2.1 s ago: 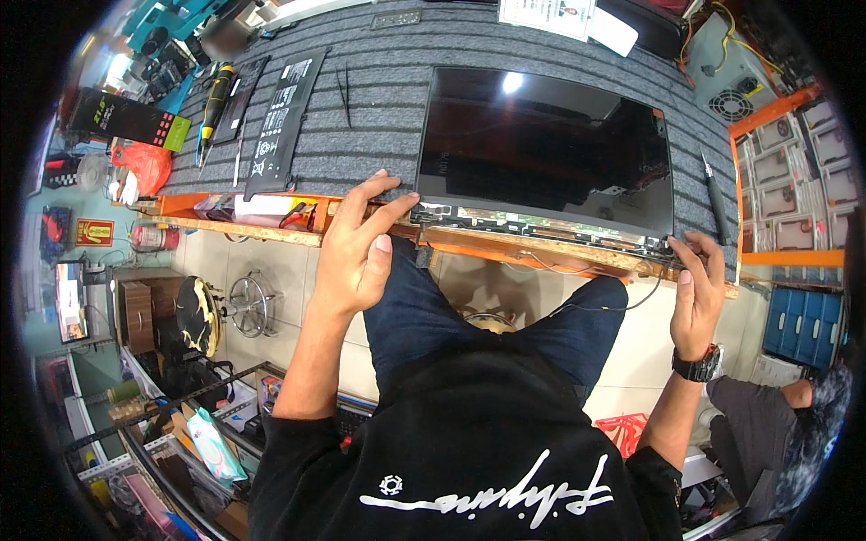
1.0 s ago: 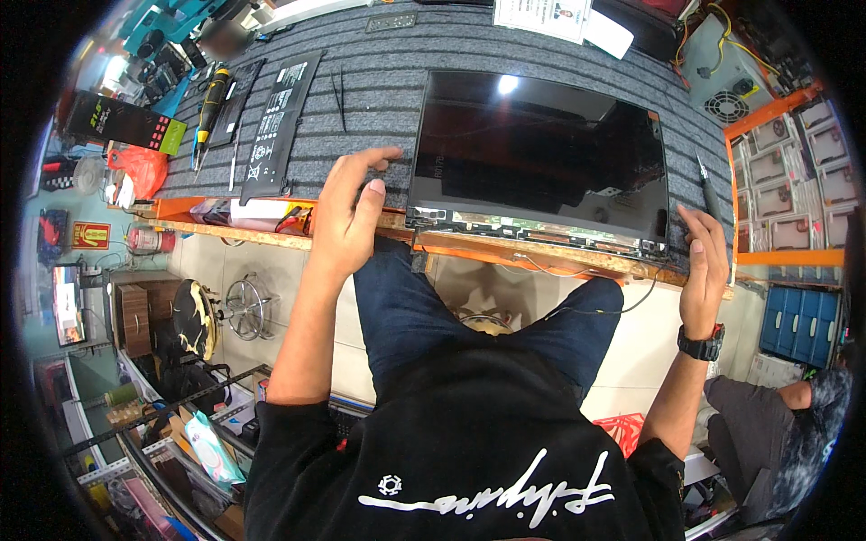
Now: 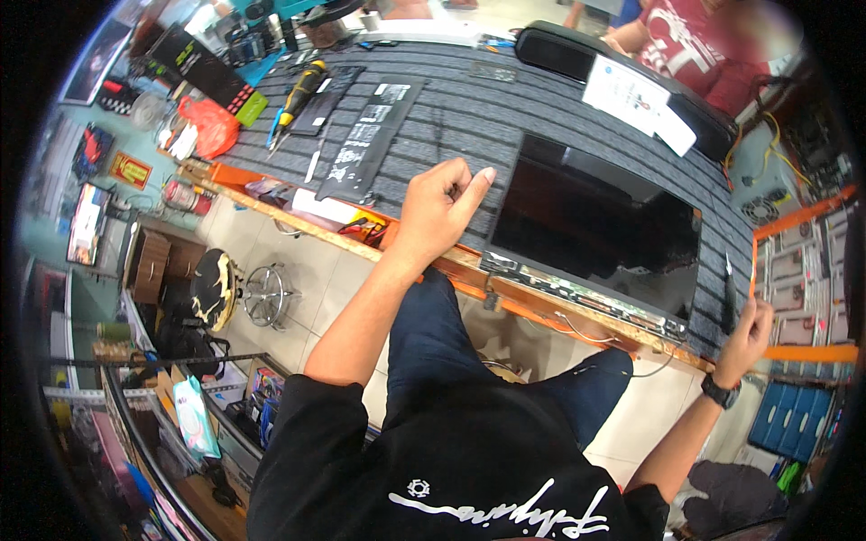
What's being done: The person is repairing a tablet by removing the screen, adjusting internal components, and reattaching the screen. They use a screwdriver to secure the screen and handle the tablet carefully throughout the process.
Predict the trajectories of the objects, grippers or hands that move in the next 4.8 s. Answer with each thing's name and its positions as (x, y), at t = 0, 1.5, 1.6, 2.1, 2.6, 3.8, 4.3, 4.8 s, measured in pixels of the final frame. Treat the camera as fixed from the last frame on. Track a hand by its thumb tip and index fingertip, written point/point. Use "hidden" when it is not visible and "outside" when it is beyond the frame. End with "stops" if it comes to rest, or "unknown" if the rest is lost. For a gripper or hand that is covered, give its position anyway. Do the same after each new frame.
left hand: (488, 179)/(467, 192) (537, 108)/(545, 104) (535, 108)/(545, 104) (556, 131)/(565, 114) (518, 99)/(529, 91) (514, 145)/(522, 112) (501, 149)/(504, 131) (510, 194)/(501, 174)
right hand: (755, 301)/(748, 322) (714, 225)/(712, 205) (713, 226)/(712, 205) (708, 221)/(706, 200) (715, 222)/(713, 202) (721, 224)/(719, 206) (725, 226)/(723, 208) (698, 287)/(700, 276)

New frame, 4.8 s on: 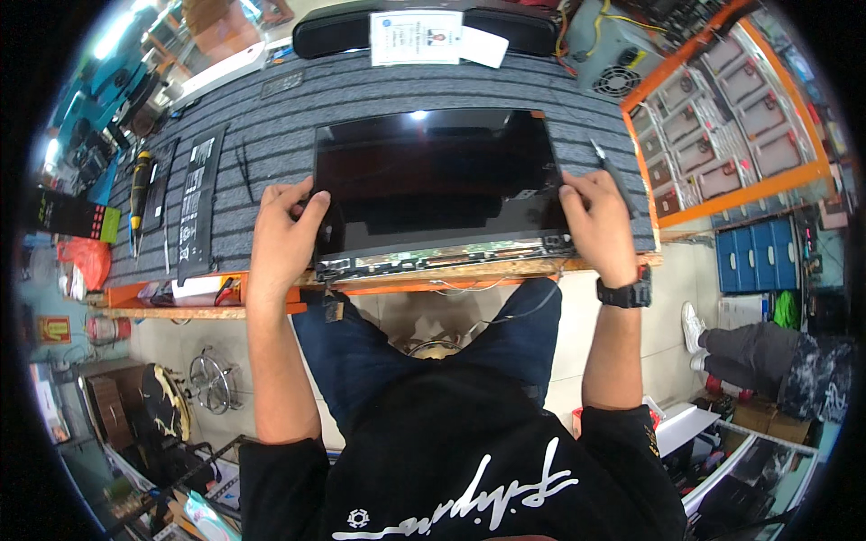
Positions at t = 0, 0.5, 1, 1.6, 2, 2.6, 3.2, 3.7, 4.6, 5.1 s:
black glossy display panel assembly: (437, 188) (442, 185) (441, 176) (443, 177) (443, 175) (445, 179) (443, 181) (443, 184) (446, 171) (434, 165)
left hand: (322, 198)/(312, 182) (295, 177)/(316, 172) (299, 173)/(311, 156) (308, 176)/(310, 156) (297, 147)/(310, 145) (307, 119)/(313, 128) (299, 126)/(313, 119) (304, 146)/(318, 131) (269, 210)/(289, 132) (268, 244)/(286, 159)
right hand: (569, 187)/(569, 176) (575, 168)/(570, 165) (571, 152)/(563, 156) (573, 151)/(565, 155) (573, 130)/(565, 141) (571, 108)/(563, 115) (573, 137)/(561, 118) (580, 167)/(557, 152) (607, 205)/(582, 159) (614, 243)/(597, 169)

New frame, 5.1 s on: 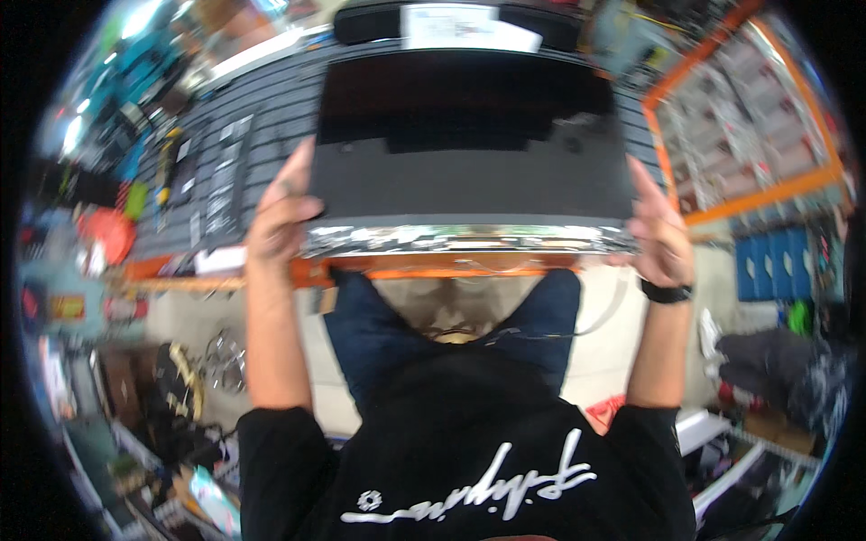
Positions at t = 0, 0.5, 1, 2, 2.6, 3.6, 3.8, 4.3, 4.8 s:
black glossy display panel assembly: (468, 145) (469, 153) (474, 151) (475, 163) (476, 164) (478, 169) (481, 172) (479, 162) (478, 149)
left hand: (305, 210)/(323, 135) (321, 239)/(342, 143) (328, 238)/(334, 143) (298, 182)/(308, 144) (293, 179)/(306, 146) (308, 152)/(326, 133) (316, 147)/(332, 130) (313, 134)/(332, 124) (327, 120)/(342, 114)
right hand: (635, 224)/(618, 157) (642, 221)/(620, 154) (644, 219)/(627, 154) (626, 197)/(607, 168) (626, 196)/(605, 167) (626, 165)/(614, 170) (622, 165)/(614, 169) (618, 147)/(606, 157) (605, 129)/(592, 144)

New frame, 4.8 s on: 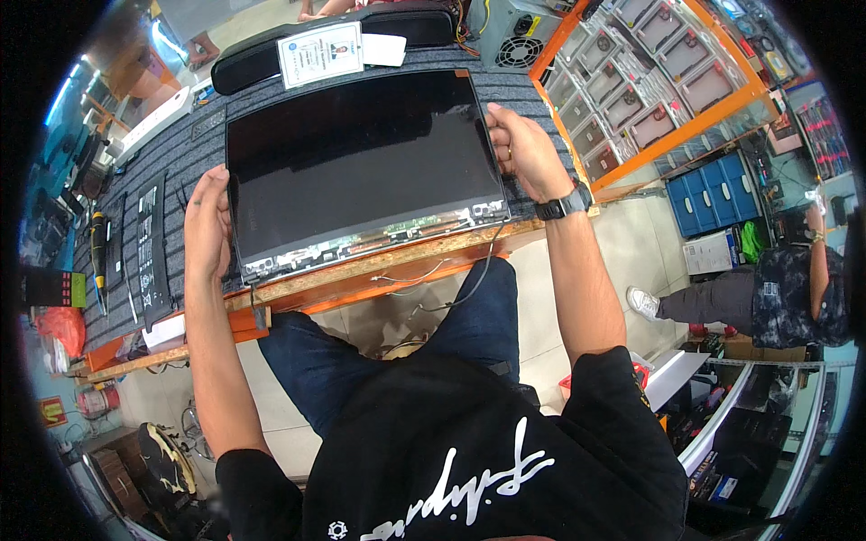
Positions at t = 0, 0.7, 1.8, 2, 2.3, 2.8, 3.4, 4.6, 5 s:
left hand: (221, 176)/(234, 167) (236, 159)/(244, 159) (237, 191)/(244, 169) (238, 198)/(249, 174) (233, 207)/(246, 179) (231, 222)/(245, 193) (232, 247)/(249, 215) (238, 173)/(246, 148) (238, 187)/(246, 160)
right hand: (488, 111)/(478, 130) (471, 97)/(462, 116) (479, 131)/(465, 112) (476, 136)/(462, 119) (482, 141)/(466, 129) (491, 155)/(473, 142) (500, 177)/(480, 165) (471, 122)/(457, 100) (473, 127)/(457, 109)

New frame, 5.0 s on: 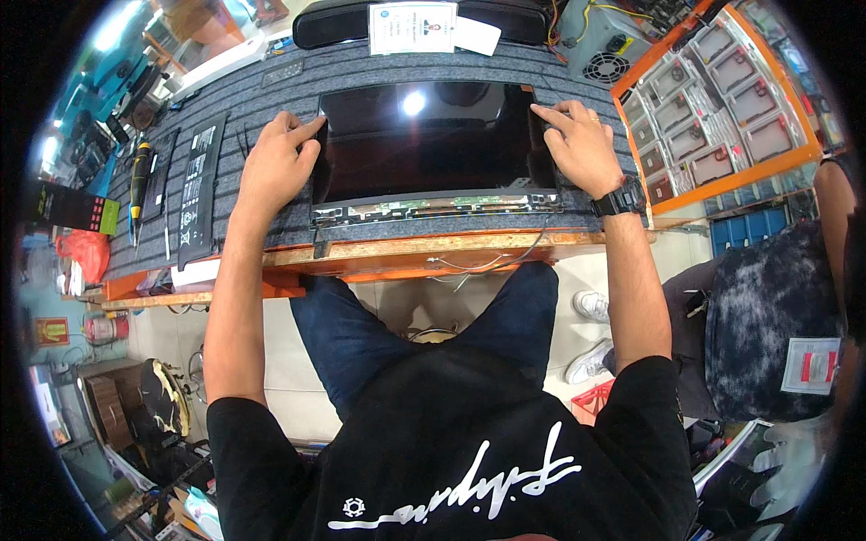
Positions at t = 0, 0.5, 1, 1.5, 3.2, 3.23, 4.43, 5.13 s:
left hand: (307, 140)/(319, 116) (306, 154)/(319, 131) (302, 173)/(319, 144) (296, 197)/(313, 167) (302, 189)/(300, 176) (301, 189)/(300, 176) (295, 186)/(296, 177) (294, 153)/(308, 125)
right hand: (554, 131)/(539, 110) (560, 148)/(545, 126) (568, 169)/(550, 145) (575, 197)/(556, 176) (658, 157)/(631, 151) (657, 157)/(630, 152) (657, 158)/(636, 153) (625, 142)/(613, 117)

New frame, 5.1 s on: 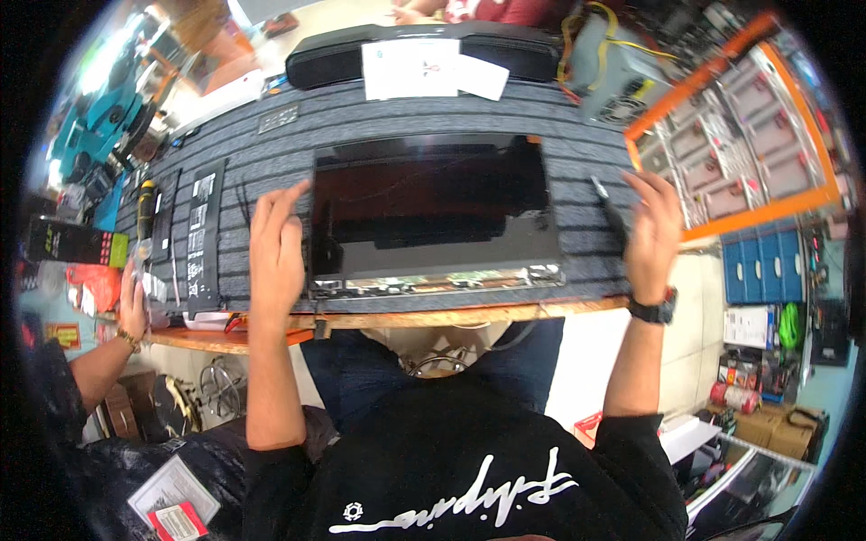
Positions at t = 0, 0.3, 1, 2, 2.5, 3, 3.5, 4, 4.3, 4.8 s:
left hand: (292, 217)/(306, 182) (308, 195)/(317, 158) (304, 213)/(316, 180) (292, 266)/(310, 230) (293, 297)/(312, 259) (291, 289)/(311, 256) (288, 264)/(307, 238) (295, 231)/(312, 205) (300, 205)/(315, 183) (301, 197)/(311, 171)
right hand: (640, 205)/(630, 176) (561, 175)/(551, 150) (565, 185)/(554, 158) (580, 247)/(563, 217) (588, 271)/(568, 245) (586, 262)/(567, 240) (579, 234)/(559, 214) (575, 210)/(556, 187) (569, 186)/(555, 164) (567, 171)/(554, 142)

